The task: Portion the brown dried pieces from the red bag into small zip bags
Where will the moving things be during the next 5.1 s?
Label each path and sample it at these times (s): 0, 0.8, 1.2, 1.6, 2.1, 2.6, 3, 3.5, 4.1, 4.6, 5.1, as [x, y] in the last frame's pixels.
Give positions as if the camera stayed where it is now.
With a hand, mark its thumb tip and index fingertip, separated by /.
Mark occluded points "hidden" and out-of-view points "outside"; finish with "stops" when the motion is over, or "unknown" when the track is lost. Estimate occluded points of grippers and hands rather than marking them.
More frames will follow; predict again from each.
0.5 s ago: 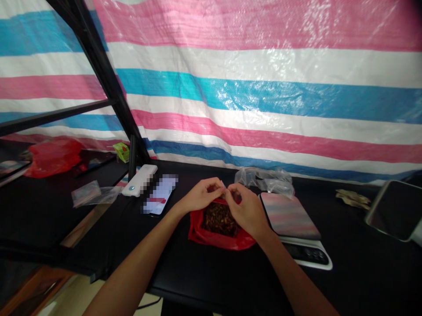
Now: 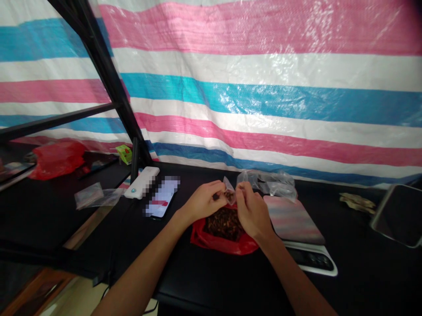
red plastic bag of brown dried pieces: [223, 230] [223, 230] [223, 230] [223, 230] [223, 230] [226, 227] [233, 223] [231, 225] [230, 231] stops
small clear zip bag: [229, 192] [232, 198] [235, 197] [242, 192] [235, 184] [225, 188] [225, 188] [225, 188] [225, 188] [233, 201] [245, 208]
left hand: [223, 199]/[220, 202] [236, 222]/[239, 203] [231, 209]/[234, 202] [223, 200]/[226, 200] [224, 192]/[226, 194] [212, 223]/[217, 195] [200, 210]/[218, 192] [214, 218]/[227, 205] [222, 184]/[218, 179] [238, 211]/[240, 183] [213, 197]/[218, 191]
right hand: [238, 190]/[235, 190] [235, 196]/[237, 176] [242, 190]/[242, 181] [250, 182]/[251, 179] [244, 184]/[251, 183] [248, 205]/[247, 196] [262, 205]/[260, 201] [249, 219]/[242, 213] [237, 189]/[238, 184] [250, 199]/[247, 195] [265, 204]/[263, 200]

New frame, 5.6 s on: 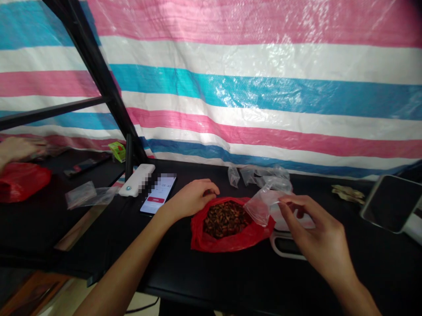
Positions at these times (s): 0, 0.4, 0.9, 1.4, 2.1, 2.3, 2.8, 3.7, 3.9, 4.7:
red plastic bag of brown dried pieces: [229, 225] [228, 228] [236, 260] [225, 217] [228, 218] [224, 219] [226, 232] [220, 231] [223, 231] [226, 232]
small clear zip bag: [261, 205] [248, 214] [242, 237] [233, 203] [227, 188] [227, 187] [227, 187] [229, 188] [230, 172] [194, 166]
left hand: [215, 196]/[220, 198] [210, 213]/[209, 212] [204, 255]/[216, 227] [198, 203]/[209, 189] [200, 207]/[216, 196] [197, 218]/[211, 208] [186, 241]/[211, 205] [227, 189]/[226, 186] [228, 177]/[229, 182] [203, 166]/[204, 169]
right hand: [281, 206]/[279, 201] [264, 206]/[260, 205] [254, 221]/[253, 225] [247, 194]/[246, 196] [238, 184]/[238, 180] [239, 212]/[234, 212] [248, 230]/[242, 234] [238, 235]/[230, 219] [236, 212]/[232, 204] [220, 185]/[219, 183]

